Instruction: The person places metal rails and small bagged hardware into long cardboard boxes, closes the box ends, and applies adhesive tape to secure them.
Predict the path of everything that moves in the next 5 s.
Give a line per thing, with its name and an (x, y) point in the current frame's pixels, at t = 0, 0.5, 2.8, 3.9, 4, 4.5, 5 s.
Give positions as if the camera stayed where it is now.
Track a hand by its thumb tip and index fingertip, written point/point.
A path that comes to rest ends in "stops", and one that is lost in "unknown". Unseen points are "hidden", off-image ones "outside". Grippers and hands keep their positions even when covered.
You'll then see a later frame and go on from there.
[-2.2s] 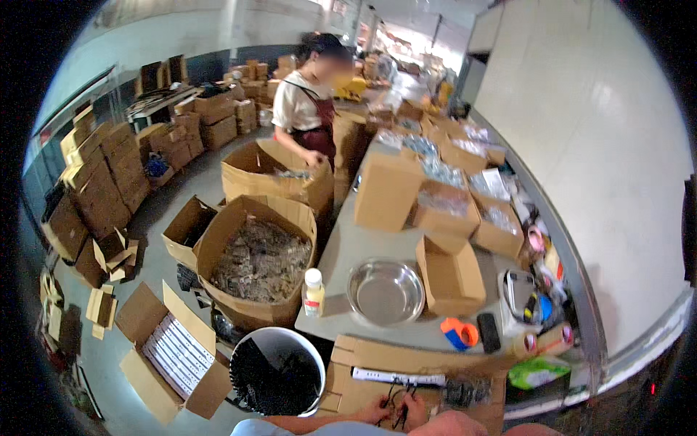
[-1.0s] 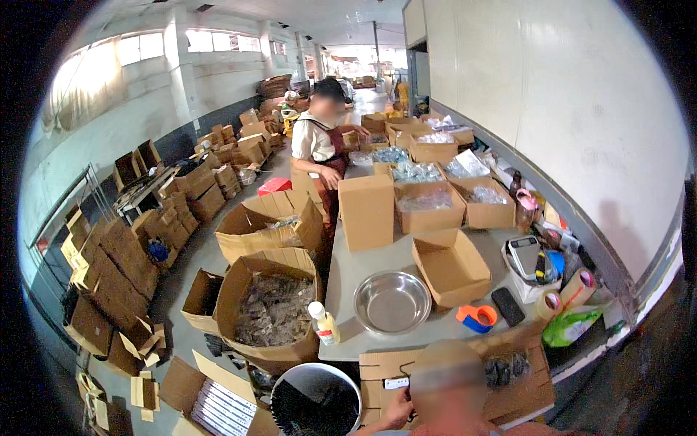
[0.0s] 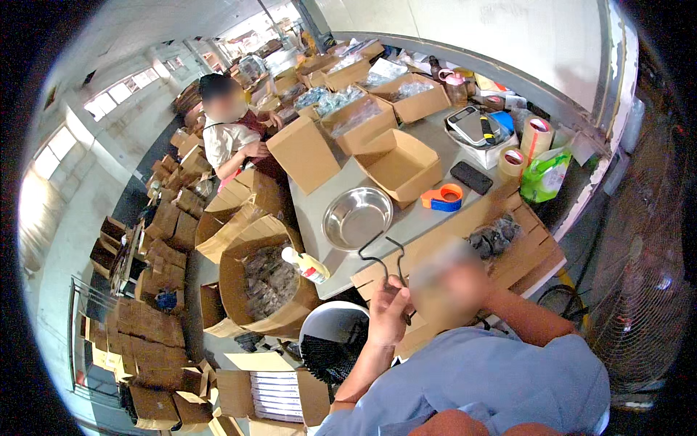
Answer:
black wire hooks: (388, 267) (433, 298) (421, 289) (447, 282) (461, 290) (460, 307) hidden
left hand: (410, 289)/(402, 288) (425, 297)/(425, 295) (402, 275)/(412, 276) (395, 287)/(399, 282) (407, 285)/(405, 276) (459, 303)/(453, 285) (464, 325)/(468, 284)
right hand: (434, 285)/(431, 271) (431, 280)/(432, 290) (427, 298)/(421, 296) (450, 246)/(445, 255) (456, 255)/(453, 269) (456, 282)/(448, 291) (500, 236)/(499, 236)

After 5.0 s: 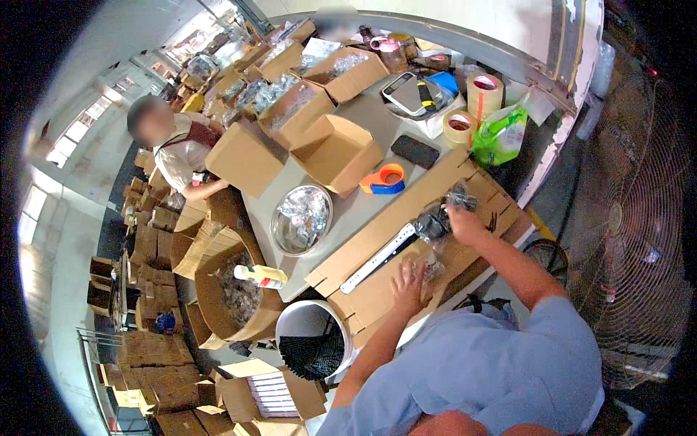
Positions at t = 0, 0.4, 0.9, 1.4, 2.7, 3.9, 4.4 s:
steel bowl: (302, 219) (302, 219) (302, 219) (309, 232) (352, 199) (305, 226) (305, 226)
bag of black parts: (444, 215) (439, 210) (429, 221) (429, 221) (429, 221) (429, 221) hidden
clear bags of silver hardware: (304, 216) (304, 216) (304, 216) (311, 222) (375, 283) (375, 284) hidden
left hand: (427, 307)/(423, 266) (417, 281)/(419, 271) (427, 279)/(429, 269) (423, 274)/(423, 275) (426, 277)/(418, 272) (431, 289)/(430, 262) (401, 270)/(372, 234)
right hand: (450, 212)/(450, 212) (444, 216)/(434, 207) (349, 213)/(352, 219) (355, 223)/(348, 218) (396, 180)/(392, 176) (414, 209)/(405, 191) (447, 240)/(418, 209)

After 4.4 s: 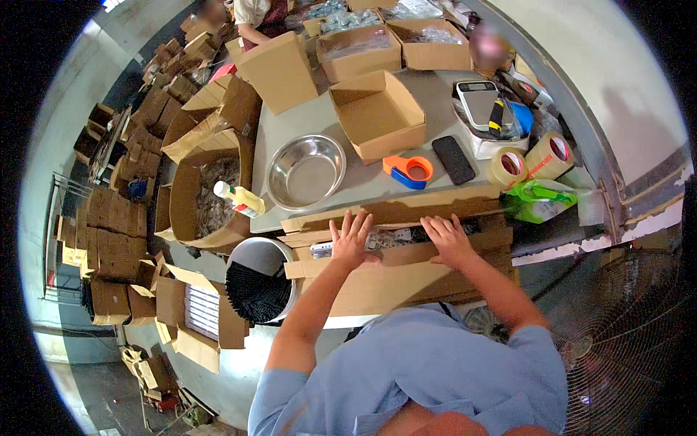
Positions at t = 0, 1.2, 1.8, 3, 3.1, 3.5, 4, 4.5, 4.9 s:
orange and blue tape dispenser: (407, 171) (425, 157) (461, 228) (400, 292) (375, 273) (345, 250) (340, 289) (387, 228) (404, 258)
long cardboard box: (397, 251) (398, 263) (402, 261) (408, 240) (408, 240) (410, 238) (405, 241) (402, 240) (391, 241)
left hand: (377, 264)/(369, 216) (433, 264)/(444, 239) (433, 268)/(443, 247) (387, 266)/(395, 240) (357, 272)/(363, 246) (348, 275)/(350, 252) (343, 272)/(343, 247) (365, 267)/(361, 228) (368, 269)/(347, 242)
right hand: (434, 263)/(426, 221) (430, 176)/(429, 158) (460, 229)/(457, 214) (411, 285)/(410, 273) (385, 264)/(383, 256) (349, 239)/(355, 233) (349, 289)/(354, 275) (388, 252)/(391, 231) (379, 246)/(373, 225)

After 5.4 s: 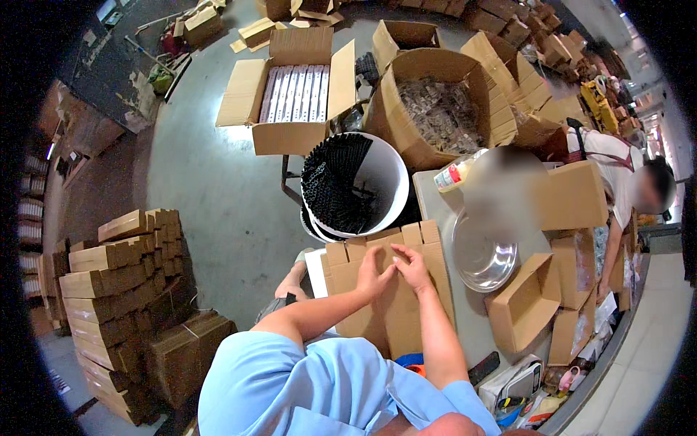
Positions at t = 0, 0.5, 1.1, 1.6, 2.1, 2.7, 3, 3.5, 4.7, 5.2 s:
orange and blue tape dispenser: (412, 364) (412, 364) (425, 363) (398, 284) (399, 292) (407, 310) (422, 391) (419, 404) (419, 404) (412, 410)
long cardboard box: (401, 305) (392, 310) (399, 319) (400, 324) (401, 329) (404, 336) (402, 331) (406, 375) (384, 364) (380, 347)
left hand: (394, 266)/(379, 245) (388, 260)/(380, 252) (390, 260)/(384, 256) (391, 242)/(393, 253) (394, 252)/(390, 258) (397, 269)/(393, 255) (392, 272)/(395, 245) (361, 330)/(400, 327) (399, 382)/(408, 375) (396, 378)/(395, 371)
right hand: (394, 259)/(392, 246) (393, 245)/(395, 251) (397, 362)/(411, 357) (394, 301)/(412, 284) (398, 310)/(413, 286) (403, 326)/(411, 299) (415, 400)/(421, 377) (419, 414)/(427, 422) (395, 394)/(399, 398) (403, 407)/(404, 399)

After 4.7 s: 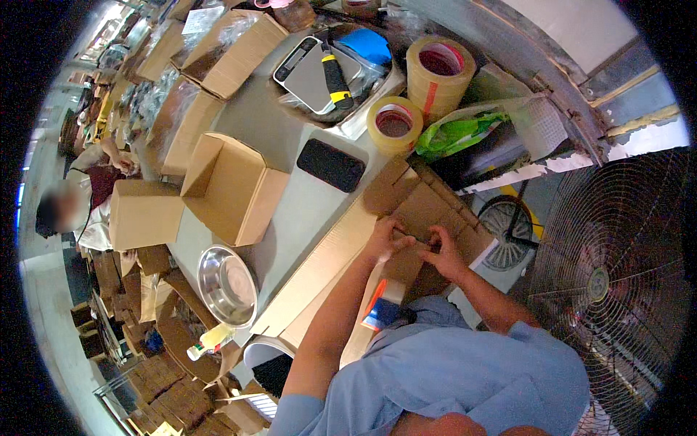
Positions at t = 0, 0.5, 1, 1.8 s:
orange and blue tape dispenser: (379, 308) (388, 308) (417, 234) (438, 241)
long cardboard box: (387, 289) (370, 305) (377, 310) (367, 310)
left hand: (409, 239)/(398, 230) (402, 254)/(398, 253) (405, 256)/(403, 251) (375, 321)/(359, 303)
right hand: (419, 252)/(430, 229) (396, 307)/(394, 294) (419, 228)/(424, 210) (419, 264)/(425, 241)

